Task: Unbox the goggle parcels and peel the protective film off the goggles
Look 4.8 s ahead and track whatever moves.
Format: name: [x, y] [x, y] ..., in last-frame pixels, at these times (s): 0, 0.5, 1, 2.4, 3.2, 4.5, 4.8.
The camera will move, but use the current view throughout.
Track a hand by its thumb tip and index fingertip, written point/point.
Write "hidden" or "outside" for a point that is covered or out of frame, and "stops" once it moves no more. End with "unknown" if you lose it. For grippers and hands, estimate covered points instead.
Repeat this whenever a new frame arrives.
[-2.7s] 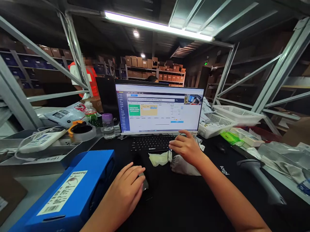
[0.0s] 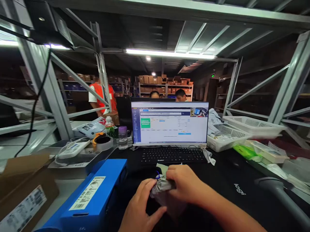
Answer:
gray drawstring pouch: [167, 193] [156, 197] [155, 198] [154, 187] [161, 197] [161, 179] [158, 182]
left hand: [161, 201]/[155, 182] [146, 201]/[153, 191] [149, 203]/[148, 206] [141, 195]/[142, 187] [145, 201]/[152, 189] [145, 181]/[150, 170] [142, 176]/[146, 175]
right hand: [170, 190]/[172, 186] [161, 215]/[153, 189] [163, 213]/[163, 204] [162, 192]/[160, 201] [164, 197]/[155, 195] [183, 164]/[179, 162] [180, 174]/[175, 179]

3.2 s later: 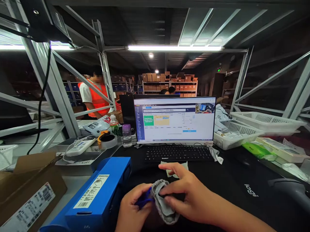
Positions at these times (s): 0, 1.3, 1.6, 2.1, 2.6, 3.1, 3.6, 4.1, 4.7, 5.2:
gray drawstring pouch: [164, 202] [171, 177] [164, 182] [154, 180] [180, 211] [171, 209] [170, 212] stops
sports goggles with mirrored lens: hidden hidden hidden [202, 156] [192, 144] [175, 151] [156, 172] [154, 185] [159, 192] [155, 181]
left hand: [148, 202]/[155, 189] [147, 181]/[153, 169] [145, 175]/[148, 174] [132, 177]/[133, 175] [157, 207]/[166, 204] [171, 231]/[175, 224] [151, 184]/[151, 172] [148, 179]/[147, 172] [152, 186]/[151, 178] [154, 189]/[153, 183]
right hand: [167, 199]/[158, 197] [188, 163]/[183, 161] [185, 174]/[179, 180] [215, 145]/[215, 149] [206, 138]/[204, 142] [188, 148]/[187, 154] [163, 173]/[166, 172] [161, 185]/[166, 183] [167, 176]/[166, 179] [189, 152]/[186, 149]

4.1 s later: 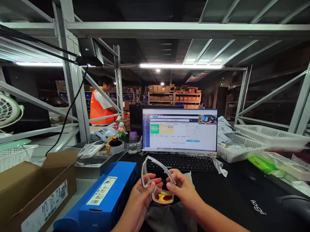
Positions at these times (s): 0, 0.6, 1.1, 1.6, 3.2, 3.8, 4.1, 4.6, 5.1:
sports goggles with mirrored lens: [160, 187] [165, 193] [161, 182] [156, 180] [182, 165] [173, 157] [172, 154] [181, 159] [188, 160]
white cleaning cloth: [219, 167] [219, 167] [219, 167] [219, 167] [223, 165] [192, 166] [182, 177] [185, 186] [184, 186]
left hand: [155, 181]/[153, 176] [159, 187]/[158, 181] [161, 189]/[159, 185] [155, 185]/[154, 175] [181, 169]/[176, 157] [165, 160]/[170, 147] [166, 158]/[169, 145] [174, 165]/[175, 154] [184, 174]/[185, 160]
right hand: [167, 186]/[171, 187] [173, 178]/[171, 182] [192, 157]/[190, 155] [184, 168]/[177, 166] [223, 158]/[225, 158] [204, 151]/[200, 159] [196, 162]/[191, 169] [186, 180]/[180, 177] [189, 173]/[205, 179]

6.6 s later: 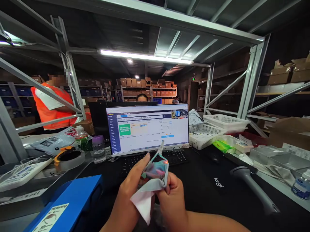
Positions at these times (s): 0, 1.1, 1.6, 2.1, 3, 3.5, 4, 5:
sports goggles with mirrored lens: [156, 168] [150, 166] [147, 184] [150, 186] [158, 196] [155, 190] [151, 184] [146, 188]
white cleaning cloth: [147, 195] [157, 186] [167, 185] [156, 205] [183, 208] [177, 198] [163, 193] [162, 199]
left hand: [152, 179]/[148, 157] [135, 172]/[140, 156] [131, 183]/[144, 168] [143, 187]/[148, 190] [143, 191]/[152, 188] [143, 188]/[151, 182] [147, 182]/[150, 184] [134, 185]/[144, 176]
right hand: [155, 182]/[167, 187] [158, 164]/[169, 167] [171, 173]/[182, 177] [158, 191]/[172, 186] [172, 211]/[183, 184] [173, 196]/[183, 176] [159, 188]/[173, 177] [158, 197]/[170, 176]

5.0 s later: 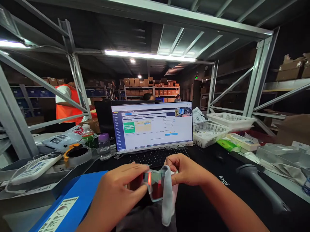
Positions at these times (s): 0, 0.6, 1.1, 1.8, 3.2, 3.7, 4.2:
sports goggles with mirrored lens: [153, 182] [156, 177] [161, 176] [144, 154] [158, 159] [157, 162] [156, 164]
white cleaning cloth: [169, 193] [170, 198] [183, 174] hidden [161, 182] [163, 179] [170, 175]
left hand: [141, 179]/[150, 171] [154, 178]/[158, 174] [151, 175]/[153, 168] [136, 164]/[135, 162] [154, 171]/[152, 160] [155, 172]/[155, 163] [150, 172]/[155, 160]
right hand: [165, 192]/[176, 172] [164, 195]/[177, 174] [183, 169]/[188, 159] unknown

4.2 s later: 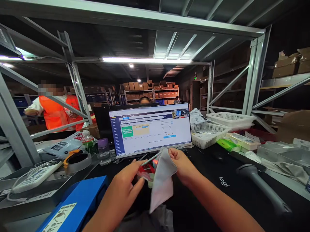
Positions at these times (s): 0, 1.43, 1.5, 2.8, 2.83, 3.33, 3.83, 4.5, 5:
sports goggles with mirrored lens: [149, 168] [150, 190] [150, 190] [149, 181] [147, 182] [151, 184] [149, 156] [158, 157] [161, 154]
white cleaning cloth: [163, 179] [171, 210] [169, 205] [148, 204] [148, 204] [153, 208] [151, 177] [153, 189] [165, 175]
left hand: [144, 176]/[149, 164] [141, 184]/[152, 177] [143, 185]/[154, 181] [140, 180]/[149, 178] [138, 180]/[147, 178] [147, 180]/[153, 181] [146, 188]/[148, 167] [155, 187]/[159, 168] [153, 188]/[157, 165]
right hand: [162, 157]/[173, 161] [163, 203]/[178, 178] [160, 199]/[176, 179] [148, 182]/[165, 181] [148, 185]/[166, 181] [153, 189]/[166, 185] [155, 165]/[168, 168] [155, 179]/[160, 185] [165, 160]/[177, 167]

